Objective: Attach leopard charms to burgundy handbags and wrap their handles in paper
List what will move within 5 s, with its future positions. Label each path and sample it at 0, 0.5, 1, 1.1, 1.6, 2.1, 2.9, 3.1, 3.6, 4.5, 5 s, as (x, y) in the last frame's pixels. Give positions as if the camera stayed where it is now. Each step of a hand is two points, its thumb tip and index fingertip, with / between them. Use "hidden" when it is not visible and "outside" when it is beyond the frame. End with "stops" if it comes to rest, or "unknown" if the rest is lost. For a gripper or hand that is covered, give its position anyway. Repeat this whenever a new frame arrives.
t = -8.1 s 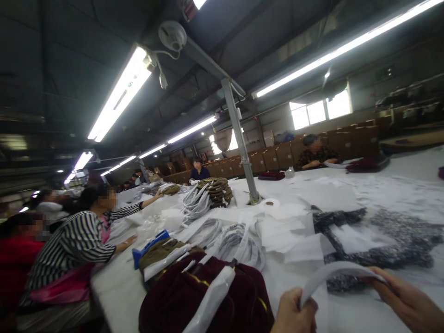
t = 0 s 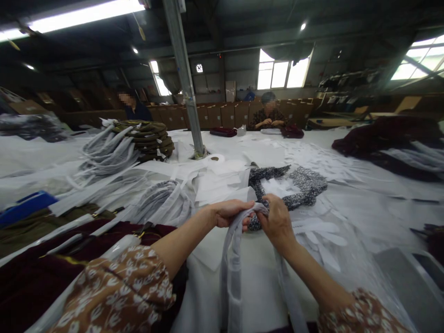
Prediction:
burgundy handbag with paper-wrapped handles: (255, 287) outside outside outside (270, 299) (261, 281) (257, 279) (258, 276) (261, 284) hidden hidden
small white paper strip: hidden hidden hidden hidden hidden hidden (316, 224) (314, 216) (340, 196) hidden hidden
right hand: (259, 207)/(259, 201) (263, 312)/(264, 310) unknown

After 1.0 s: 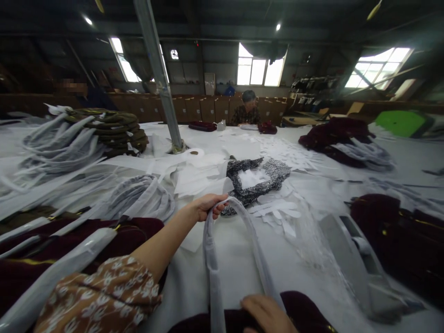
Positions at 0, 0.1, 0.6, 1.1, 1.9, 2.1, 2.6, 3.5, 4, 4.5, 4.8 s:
burgundy handbag with paper-wrapped handles: (243, 310) (241, 305) (239, 260) (235, 251) (230, 249) (232, 247) (234, 252) hidden hidden (241, 261) (253, 297)
small white paper strip: hidden hidden hidden hidden (280, 204) (278, 198) (295, 179) hidden hidden (265, 251) (258, 236)
left hand: (230, 194)/(226, 204) (234, 193)/(230, 204) (237, 198)/(233, 214) (231, 197)/(228, 205) stops

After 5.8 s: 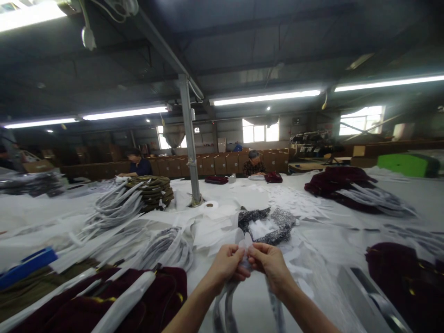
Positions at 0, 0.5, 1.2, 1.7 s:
small white paper strip: (245, 247) (242, 257) (243, 258) (247, 254)
left hand: (247, 248)/(248, 256) (241, 253)/(242, 264) (242, 252)/(242, 257) (244, 249)/(245, 258)
right hand: (247, 247)/(248, 247) (242, 252)/(243, 259) (244, 253)/(247, 268) (246, 249)/(246, 259)

